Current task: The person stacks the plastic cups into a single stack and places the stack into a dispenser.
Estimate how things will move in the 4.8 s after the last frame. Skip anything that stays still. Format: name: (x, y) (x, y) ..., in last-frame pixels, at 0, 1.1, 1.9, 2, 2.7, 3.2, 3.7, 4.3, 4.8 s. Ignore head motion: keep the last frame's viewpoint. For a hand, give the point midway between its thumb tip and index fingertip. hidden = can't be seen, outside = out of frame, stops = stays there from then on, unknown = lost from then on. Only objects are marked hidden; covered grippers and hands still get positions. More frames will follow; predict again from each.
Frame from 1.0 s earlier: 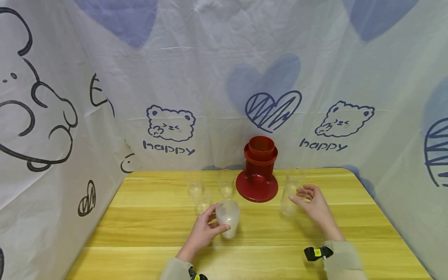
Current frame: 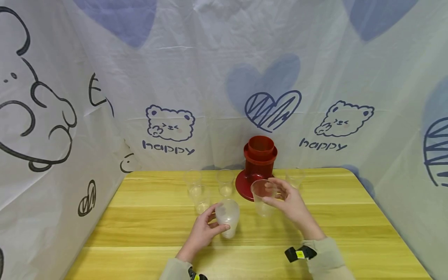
clear plastic cup: (265, 197) (236, 195) (230, 205) (230, 205) (229, 209) (229, 210) stops
right hand: (262, 186) (238, 185) (232, 192) (231, 193) (231, 200) stops

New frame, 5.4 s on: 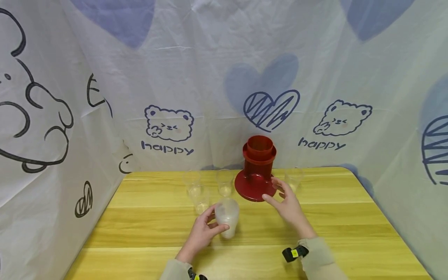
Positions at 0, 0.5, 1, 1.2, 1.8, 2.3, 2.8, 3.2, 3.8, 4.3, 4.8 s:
clear plastic cup: (293, 180) (293, 180) (293, 180) (293, 180) (293, 180) (292, 180) (290, 180) (290, 180) (290, 182) (288, 184) (282, 188)
right hand: (264, 184) (280, 173) (285, 167) (288, 167) (287, 168) (290, 167) (287, 169) (286, 170) (286, 172) (285, 174) (280, 178)

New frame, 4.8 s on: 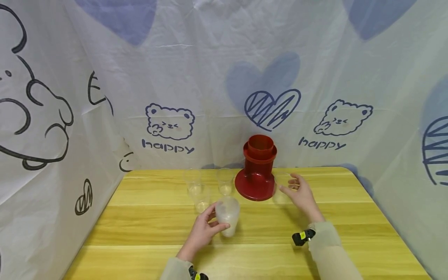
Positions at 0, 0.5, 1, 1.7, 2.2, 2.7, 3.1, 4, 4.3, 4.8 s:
clear plastic cup: (282, 187) (272, 187) (258, 188) (243, 189) (233, 194) (230, 201) (229, 207) (228, 212) (228, 212) hidden
right hand: (281, 177) (268, 178) (254, 179) (238, 179) (234, 184) (231, 191) (229, 196) (229, 202) stops

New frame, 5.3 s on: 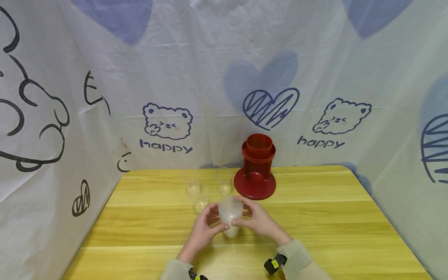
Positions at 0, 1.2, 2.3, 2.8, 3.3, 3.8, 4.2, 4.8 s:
left hand: (224, 211) (213, 208) (194, 192) (195, 190) stops

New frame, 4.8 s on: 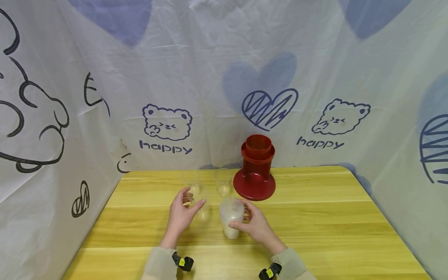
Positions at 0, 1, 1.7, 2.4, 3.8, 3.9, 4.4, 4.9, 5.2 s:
clear plastic cup: (200, 201) (204, 192) (211, 191) (222, 194) (229, 210) stops
left hand: (198, 190) (203, 185) (208, 184) (218, 185) (225, 199) (224, 200) stops

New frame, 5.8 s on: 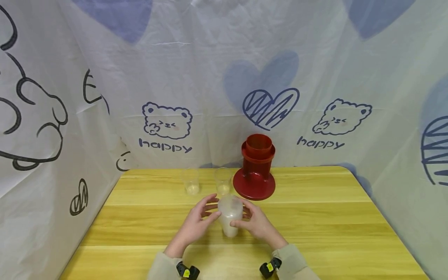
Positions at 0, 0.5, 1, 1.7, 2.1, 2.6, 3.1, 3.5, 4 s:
left hand: (218, 199) (197, 191) (186, 180) (187, 175) (189, 174) (189, 173) (188, 174) stops

